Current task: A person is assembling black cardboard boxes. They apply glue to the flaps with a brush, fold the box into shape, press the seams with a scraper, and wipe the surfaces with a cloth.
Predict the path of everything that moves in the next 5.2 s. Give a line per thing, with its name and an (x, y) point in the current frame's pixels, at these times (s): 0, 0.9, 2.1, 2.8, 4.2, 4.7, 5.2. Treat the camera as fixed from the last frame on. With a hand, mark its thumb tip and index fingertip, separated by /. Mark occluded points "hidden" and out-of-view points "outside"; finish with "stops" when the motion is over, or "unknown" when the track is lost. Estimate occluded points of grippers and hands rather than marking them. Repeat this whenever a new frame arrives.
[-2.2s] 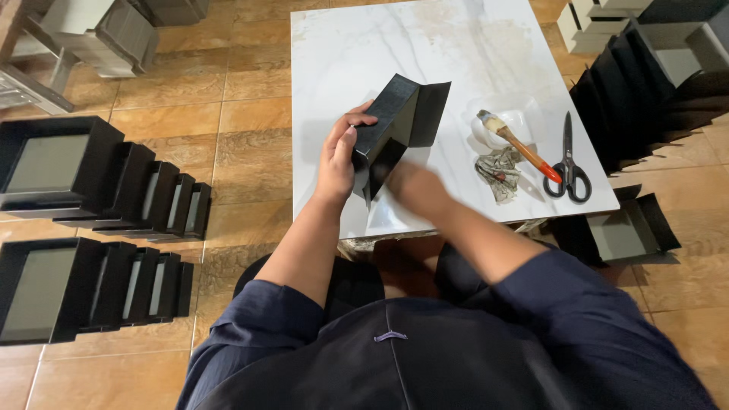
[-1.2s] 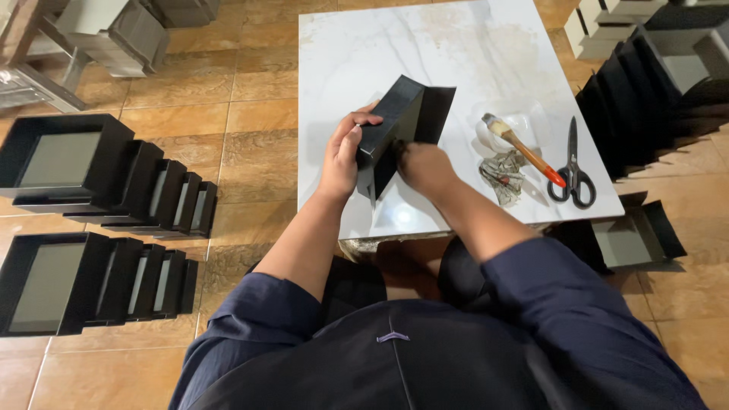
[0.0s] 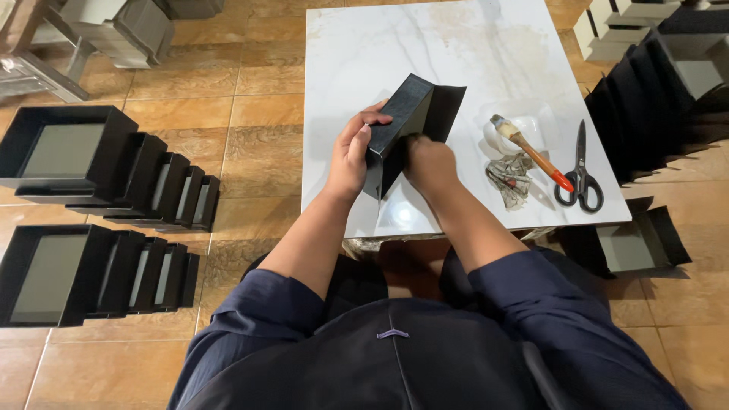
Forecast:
black cardboard box: (407, 129) (409, 129) (409, 134) (388, 154) (386, 153) (417, 130) (416, 128)
small gray scraper: hidden (407, 144) hidden hidden (385, 194) hidden hidden
left hand: (367, 128)/(389, 124) (368, 126)/(388, 119) (371, 148)/(396, 135) (338, 173)/(363, 161) (340, 173)/(367, 159) (382, 134)/(406, 123) (379, 130)/(404, 121)
right hand: (410, 163)/(413, 151) (411, 159)/(414, 159) (383, 184)/(380, 185) (376, 179)/(380, 173) (386, 195)/(386, 194) (404, 170)/(415, 169) (389, 190)/(390, 185)

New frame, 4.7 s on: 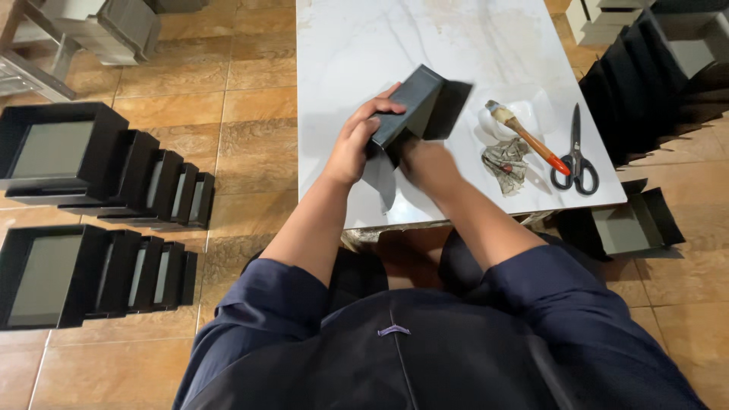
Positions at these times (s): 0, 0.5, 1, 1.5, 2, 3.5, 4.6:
black cardboard box: (412, 117) (411, 116) (409, 117) (408, 117) (408, 114) (412, 119) (343, 135)
small gray scraper: hidden hidden hidden hidden (389, 170) (392, 175) (442, 167)
left hand: (378, 123)/(401, 111) (374, 118)/(399, 109) (374, 119)/(398, 109) (373, 117)/(398, 107) (374, 117)/(398, 107) (376, 119)/(400, 111) (291, 151)/(303, 125)
right hand: (400, 161)/(411, 160) (386, 181)/(387, 176) (399, 150)/(402, 148) (409, 149)/(410, 138) (399, 183)/(396, 180) (389, 184)/(394, 182) (529, 116)/(539, 106)

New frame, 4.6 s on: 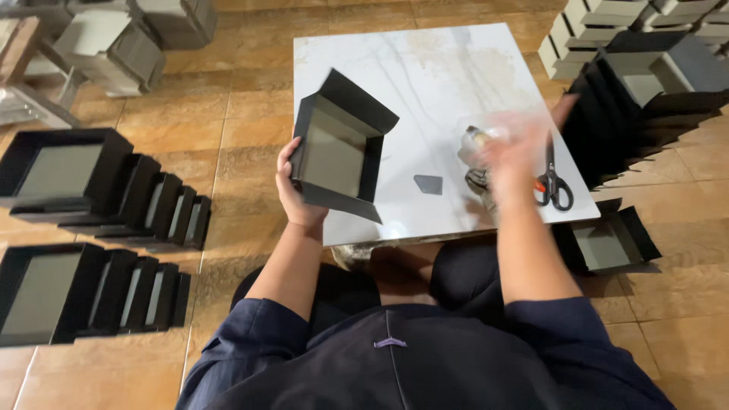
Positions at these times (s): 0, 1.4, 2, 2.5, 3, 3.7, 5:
black cardboard box: (338, 148) (378, 161) (380, 160) (383, 160) (380, 160) (373, 159) (374, 157)
orange-handled glue brush: (501, 154) (501, 154) (551, 106) (522, 114) (520, 134) (381, 182) (409, 157)
left hand: (290, 163)/(301, 140) (359, 174)/(364, 151) (341, 161)/(356, 151) (339, 154)/(355, 152) (344, 156)/(358, 146) stops
right hand: (509, 132)/(518, 124) (514, 180)/(528, 152) (547, 108)/(561, 98) (508, 120)/(511, 121) (525, 131)/(512, 139) (371, 192)/(367, 187) (397, 158)/(398, 163)

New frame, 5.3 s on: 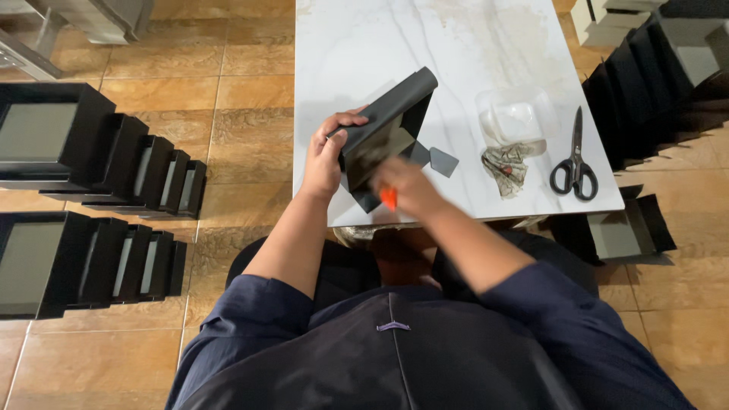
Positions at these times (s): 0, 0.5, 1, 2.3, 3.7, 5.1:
black cardboard box: (385, 137) (384, 133) (384, 129) (381, 138) (378, 141) (365, 145)
orange-handled glue brush: (385, 190) (384, 160) (373, 160) (415, 134) (500, 126) (529, 140)
left hand: (347, 131)/(362, 124) (345, 130)/(360, 123) (344, 129)/(359, 123) (344, 131)/(359, 124) (336, 126)/(354, 116) (413, 139)/(391, 159)
right hand: (376, 180)/(376, 176) (383, 162)/(387, 158) (381, 165)/(387, 161) (396, 144)/(397, 146) (491, 114)/(483, 118) (409, 185)/(409, 163)

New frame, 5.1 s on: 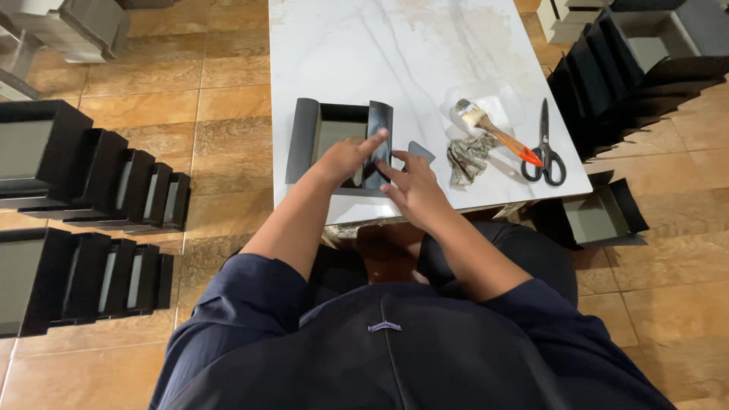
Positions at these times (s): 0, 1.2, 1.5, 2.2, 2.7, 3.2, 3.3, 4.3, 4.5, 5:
crumpled patterned cloth: (468, 158) (423, 183) (427, 180) (383, 120) (380, 184) (405, 111) (396, 111) (378, 180) (380, 122) (373, 184)
left hand: (387, 136)/(369, 158) (376, 167)/(363, 166) stops
right hand: (385, 180)/(385, 160) (428, 179)/(431, 175) (416, 187)/(424, 177) (386, 127)/(388, 126) (384, 183)/(393, 193) (404, 105)/(403, 102) (398, 106)/(396, 102) (386, 180)/(391, 187) (387, 124)/(385, 128) (383, 186)/(390, 196)

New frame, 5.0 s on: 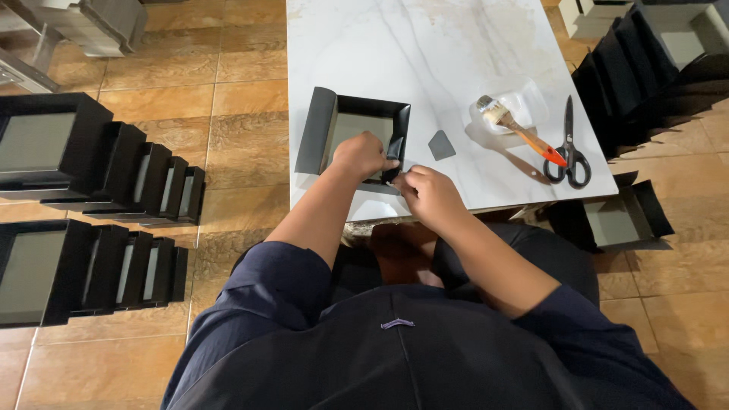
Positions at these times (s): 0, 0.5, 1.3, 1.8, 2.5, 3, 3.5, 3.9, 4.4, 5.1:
crumpled patterned cloth: (395, 182) (402, 111) (401, 110) (399, 181) (399, 183) (400, 150) (405, 113) (402, 186) (399, 154) (402, 186)
left hand: (396, 163)/(378, 167) (387, 172)/(379, 156) (379, 173)/(377, 143) (382, 177)/(378, 146) (383, 175)/(382, 144) (384, 175)/(382, 144) (382, 175)/(381, 146) (383, 177)/(381, 145) (383, 176)/(378, 148) (372, 164)/(368, 159)
right hand: (403, 184)/(409, 195) (405, 111)/(403, 112) (406, 114)/(402, 119) (402, 179)/(404, 182) (406, 183)/(407, 185) (411, 153)/(406, 158) (409, 113)/(407, 117) (407, 188)/(407, 191) (408, 154)/(402, 159) (413, 191)/(411, 186)

